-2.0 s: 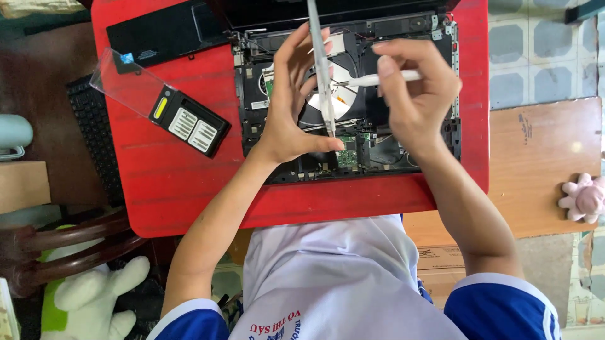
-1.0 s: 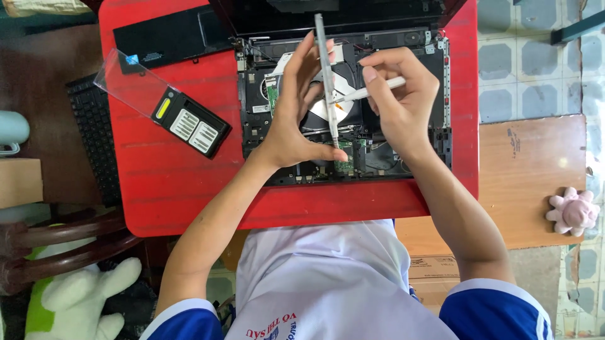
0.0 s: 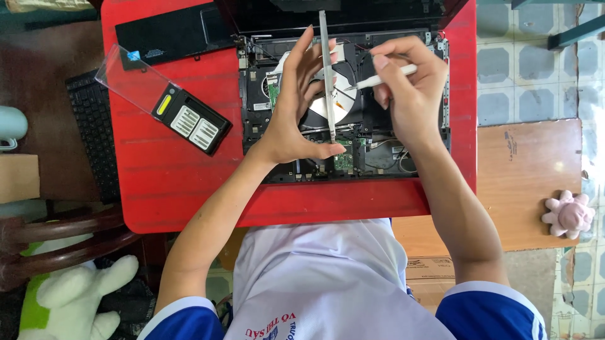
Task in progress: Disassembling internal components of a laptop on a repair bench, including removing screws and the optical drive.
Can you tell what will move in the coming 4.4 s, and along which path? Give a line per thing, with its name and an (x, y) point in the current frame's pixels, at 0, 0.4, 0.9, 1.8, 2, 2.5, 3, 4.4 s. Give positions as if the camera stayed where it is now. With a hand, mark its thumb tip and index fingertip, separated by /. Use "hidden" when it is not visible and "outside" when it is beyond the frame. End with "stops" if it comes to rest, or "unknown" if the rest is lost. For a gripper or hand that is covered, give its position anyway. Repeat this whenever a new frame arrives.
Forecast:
silver optical drive cover plate: (328, 79) (322, 75) (317, 69) (321, 88) (324, 89) (324, 94) stops
white precision screwdriver: (380, 78) (370, 85) (398, 57) (349, 85) (353, 82) (351, 83) (355, 80) (357, 79)
left hand: (344, 149)/(309, 35) (342, 136)/(307, 31) (339, 123)/(296, 26) (340, 137)/(330, 50) (341, 140)/(329, 51) (338, 115)/(320, 37) (325, 94)/(321, 43) (323, 93)/(324, 55)
right hand: (376, 56)/(373, 57) (365, 62)/(361, 64) (401, 36)/(399, 37) (338, 83)/(339, 75) (343, 76)/(343, 69) (341, 78)/(342, 67) (346, 74)/(347, 65) (346, 74)/(347, 64)

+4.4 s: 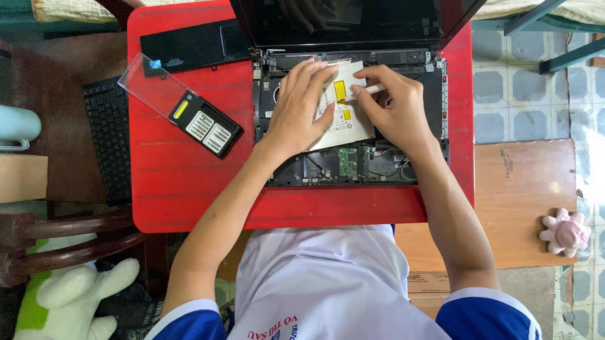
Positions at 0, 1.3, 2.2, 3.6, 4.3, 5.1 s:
silver optical drive cover plate: (334, 106) (334, 106) (333, 106) (335, 104) (309, 71) (314, 85)
white precision screwdriver: (365, 92) (363, 92) (363, 93) (388, 78) (392, 77) (399, 72)
left hand: (332, 104)/(334, 70) (332, 103)/(335, 71) (332, 104)/(335, 72) (344, 154)/(347, 79) (259, 63)/(333, 51) (323, 90)/(315, 78)
right hand: (355, 87)/(356, 78) (355, 88)/(356, 81) (355, 88)/(355, 83) (381, 69)/(381, 66) (393, 61)/(392, 69) (401, 56)/(400, 66)

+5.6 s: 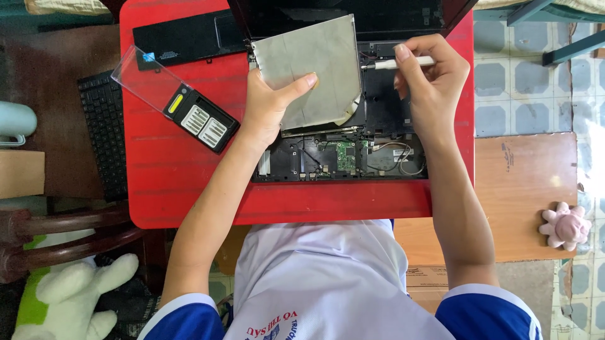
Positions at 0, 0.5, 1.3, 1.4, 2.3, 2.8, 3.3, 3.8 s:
silver optical drive cover plate: (307, 74) (308, 73) (327, 84) (328, 86) (308, 74) (285, 62) (330, 104) (336, 85)
white precision screwdriver: (397, 63) (398, 63) (404, 60) (409, 57) (405, 54) (367, 83) hidden hidden
left hand: (315, 80)/(306, 67) (316, 80)/(307, 65) (321, 85)/(321, 76) (322, 86)/(321, 80) (288, 61)/(283, 50) (239, 67)/(270, 16) (296, 59)/(283, 43) (309, 59)/(291, 29)
right hand: (400, 46)/(399, 57) (399, 46)/(397, 57) (406, 42)/(405, 53) (410, 41)/(410, 49) (406, 42)/(404, 44) (362, 71)/(358, 66) (373, 67)/(343, 107) (352, 83)/(353, 87)

